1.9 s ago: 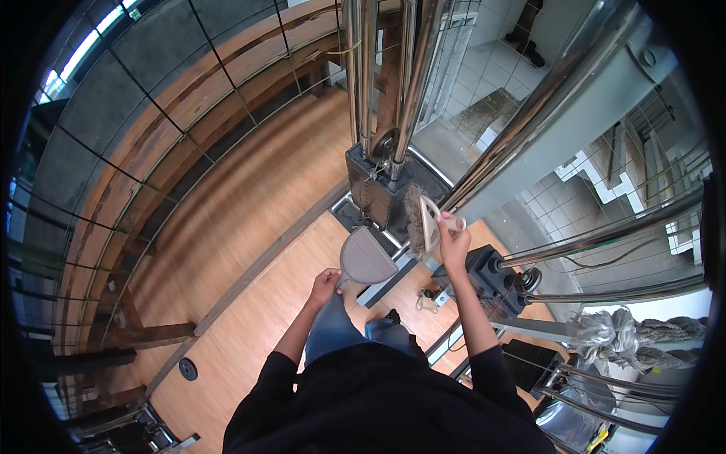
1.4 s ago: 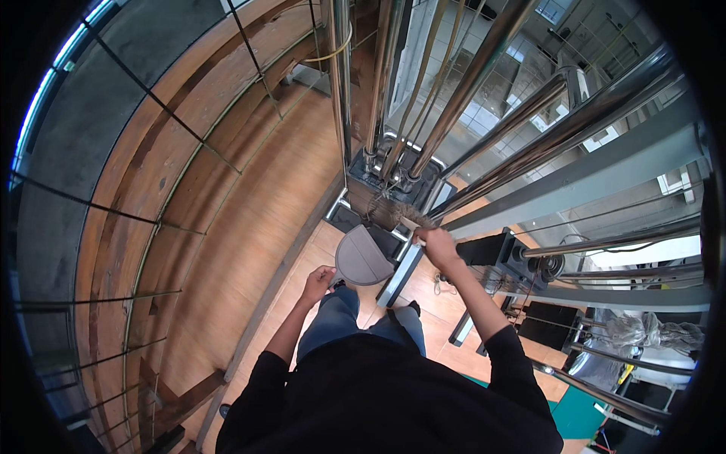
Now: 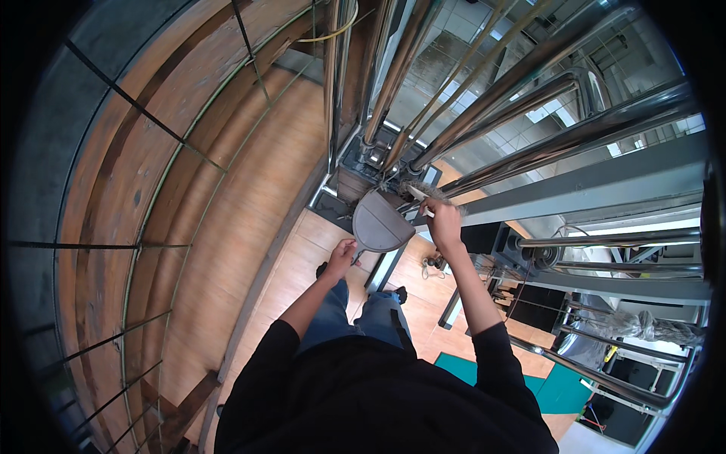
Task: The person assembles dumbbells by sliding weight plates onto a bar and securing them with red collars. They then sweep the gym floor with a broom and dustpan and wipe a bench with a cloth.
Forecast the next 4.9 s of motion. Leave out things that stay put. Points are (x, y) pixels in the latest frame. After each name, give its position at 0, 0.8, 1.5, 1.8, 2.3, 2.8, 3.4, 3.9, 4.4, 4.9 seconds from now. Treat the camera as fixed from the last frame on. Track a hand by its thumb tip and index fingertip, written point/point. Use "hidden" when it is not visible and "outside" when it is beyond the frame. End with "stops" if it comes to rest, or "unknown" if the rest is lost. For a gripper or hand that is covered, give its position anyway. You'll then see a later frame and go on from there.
gray dustpan: (380, 224) (322, 208) (323, 194) (320, 200) (324, 201) (334, 197) (325, 198) (353, 231) (356, 229) (371, 229)
beige hand brush: (423, 196) (333, 176) (347, 144) (341, 173) (345, 178) (344, 159) (332, 207) (449, 194) (426, 194) (418, 202)
left hand: (356, 243)/(357, 242) (306, 224)/(309, 222) (299, 214)/(304, 215) (299, 220)/(302, 220) (302, 217)/(305, 219) (309, 213)/(313, 214) (307, 217)/(310, 218) (322, 239)/(325, 241) (324, 243)/(327, 242) (346, 246)/(347, 246)
right hand: (426, 217)/(421, 213) (336, 196)/(328, 192) (342, 133)/(349, 128) (338, 151)/(342, 151) (348, 160)/(348, 158) (353, 184)/(348, 176) (336, 213)/(335, 206) (457, 218)/(460, 202) (426, 221)/(423, 215) (420, 221)/(421, 220)

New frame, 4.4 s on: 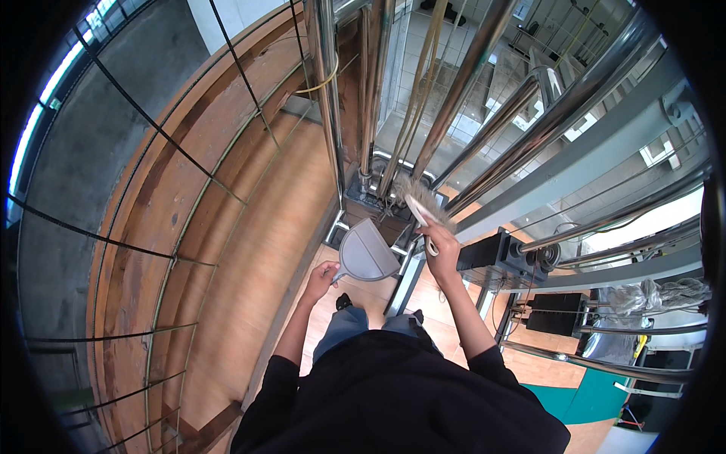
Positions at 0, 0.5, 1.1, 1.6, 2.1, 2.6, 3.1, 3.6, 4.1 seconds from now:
gray dustpan: (366, 252) (381, 253) (395, 258) (441, 284) (461, 357) (450, 432) outside outside outside
beige hand brush: (422, 211) (419, 222) (437, 249) (477, 333) (420, 423) outside outside outside outside
left hand: (338, 266)/(341, 266) (359, 269)/(361, 270) (370, 271)/(371, 272) (416, 276)/(414, 278) (453, 334)/(446, 336) (457, 414)/(450, 412) outside outside outside
right hand: (425, 236)/(421, 230) (423, 239)/(424, 238) (445, 265)/(447, 259) (485, 332)/(488, 332) (425, 429)/(426, 430) outside outside outside outside

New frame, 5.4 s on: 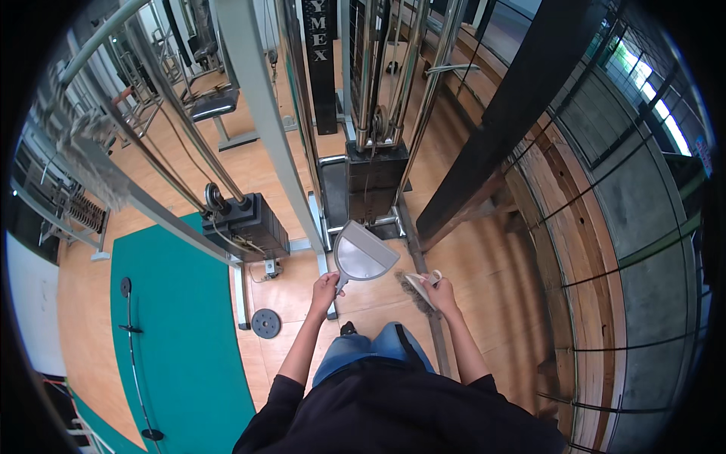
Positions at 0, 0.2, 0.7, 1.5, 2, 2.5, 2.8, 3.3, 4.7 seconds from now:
gray dustpan: (363, 252) (370, 231) (381, 212) (392, 196) (391, 195) (385, 195) (381, 196) (385, 196) (348, 196)
beige hand brush: (417, 291) (426, 254) (417, 144) (419, 149) (407, 157) (398, 164) (392, 169) (394, 157) (347, 123)
left hand: (336, 276)/(341, 280) (344, 250)/(349, 256) (362, 231)/(364, 234) (375, 210)/(377, 215) (375, 208)/(377, 212) (371, 211)/(373, 214) (370, 214)/(372, 216) (371, 213)/(372, 215) (336, 216)/(339, 219)
right hand: (422, 283)/(423, 279) (428, 242)/(430, 243) (422, 126)/(422, 130) (417, 138)/(416, 142) (405, 166)/(398, 162) (405, 170)/(398, 171) (404, 171)/(393, 172) (402, 168)/(394, 167) (343, 126)/(347, 119)

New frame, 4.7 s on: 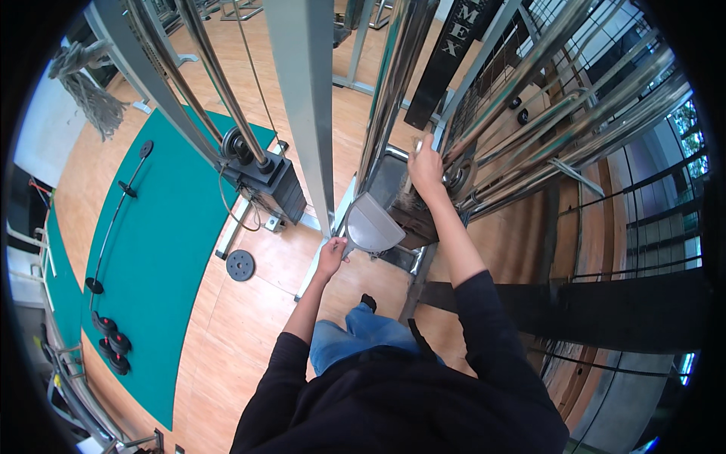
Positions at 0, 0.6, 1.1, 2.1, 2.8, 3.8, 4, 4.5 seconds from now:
gray dustpan: (372, 226) (374, 224) (379, 238) (406, 252) (399, 255) (386, 246) (369, 253) (278, 274)
beige hand brush: (419, 153) (401, 218) (406, 230) (454, 229) (441, 219) (422, 250) (419, 244) (322, 261)
left hand: (346, 240)/(348, 242) (351, 237)/(352, 238) (352, 247)/(353, 247) (375, 258)/(376, 261) (370, 262)/(372, 263) (361, 257)/(362, 259) (342, 271)/(345, 271) (263, 299)/(268, 299)
right hand: (412, 155)/(422, 149) (404, 199)/(410, 193) (419, 235)/(421, 226) (465, 216)/(466, 220) (448, 208)/(453, 207) (438, 246)/(440, 244) (439, 238)/(435, 237) (333, 243)/(331, 246)

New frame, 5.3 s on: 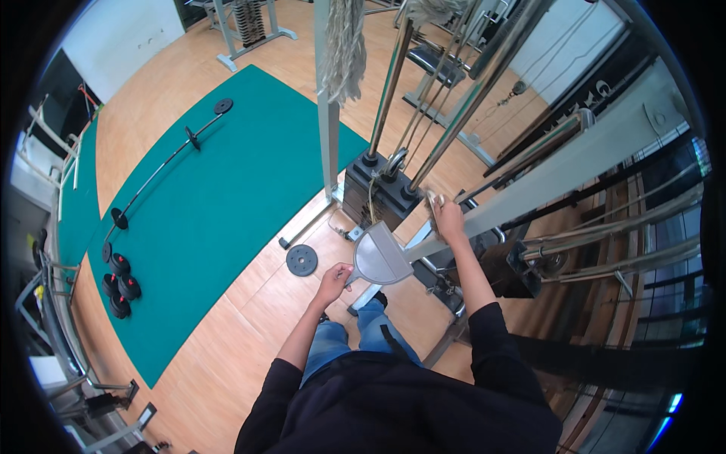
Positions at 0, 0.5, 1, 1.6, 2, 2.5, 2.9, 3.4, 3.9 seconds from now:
gray dustpan: (380, 257) (396, 239) (386, 244) (384, 251) (379, 259) (323, 247) (307, 221) (334, 207) (345, 206)
beige hand brush: (433, 208) (425, 202) (394, 227) (406, 215) (403, 214) (373, 210) (361, 189) (368, 177) (367, 186)
left hand: (351, 268)/(354, 269) (375, 252)/(375, 255) (371, 255)/(372, 255) (370, 255)/(372, 255) (358, 267)/(361, 268) (299, 266)/(303, 268) (284, 237)/(287, 238) (309, 216)/(312, 218) (321, 213)/(323, 215)
right hand: (434, 203)/(436, 202) (423, 214)/(424, 209) (403, 225)/(401, 220) (427, 210)/(425, 198) (425, 200)/(419, 191) (398, 197)/(391, 196) (370, 178)/(378, 175) (376, 160)/(388, 158) (376, 173)/(386, 168)

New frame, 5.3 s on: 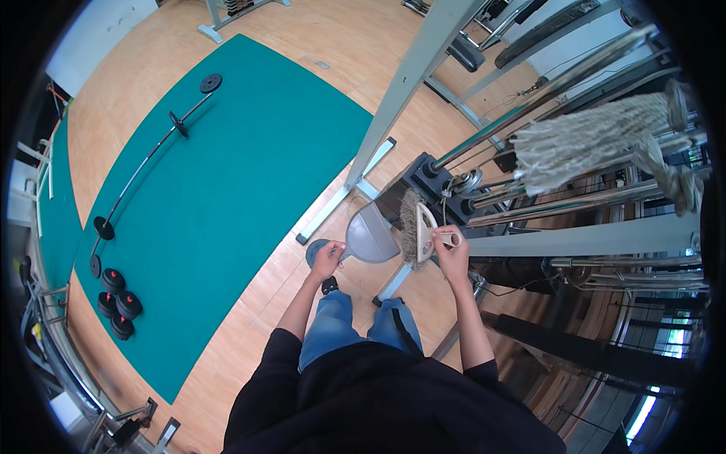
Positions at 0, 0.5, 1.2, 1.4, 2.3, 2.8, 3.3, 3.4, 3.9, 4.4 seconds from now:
gray dustpan: (370, 235) (335, 273) (299, 309) (268, 309) (185, 178) (239, 81) (333, 45) (358, 46) (403, 31) (425, 22)
beige hand brush: (420, 229) (420, 316) (385, 352) (330, 327) (225, 201) (264, 98) (333, 88) (352, 92) (402, 65) (429, 56)
left hand: (343, 246)/(345, 246) (310, 291)/(315, 291) (271, 330)/(278, 329) (241, 328)/(249, 327) (162, 201)/(171, 203) (207, 93)/(213, 99) (303, 36)/(306, 44) (330, 35)/(332, 43) (378, 21)/(378, 28) (404, 13)/(404, 19)
right hand: (436, 236)/(436, 234) (433, 316)/(434, 313) (401, 356)/(404, 351) (344, 332)/(349, 328) (238, 195)/(243, 194) (274, 95)/(277, 97) (339, 93)/(343, 96) (361, 97)/(362, 99) (410, 70)/(412, 73) (440, 58)/(440, 62)

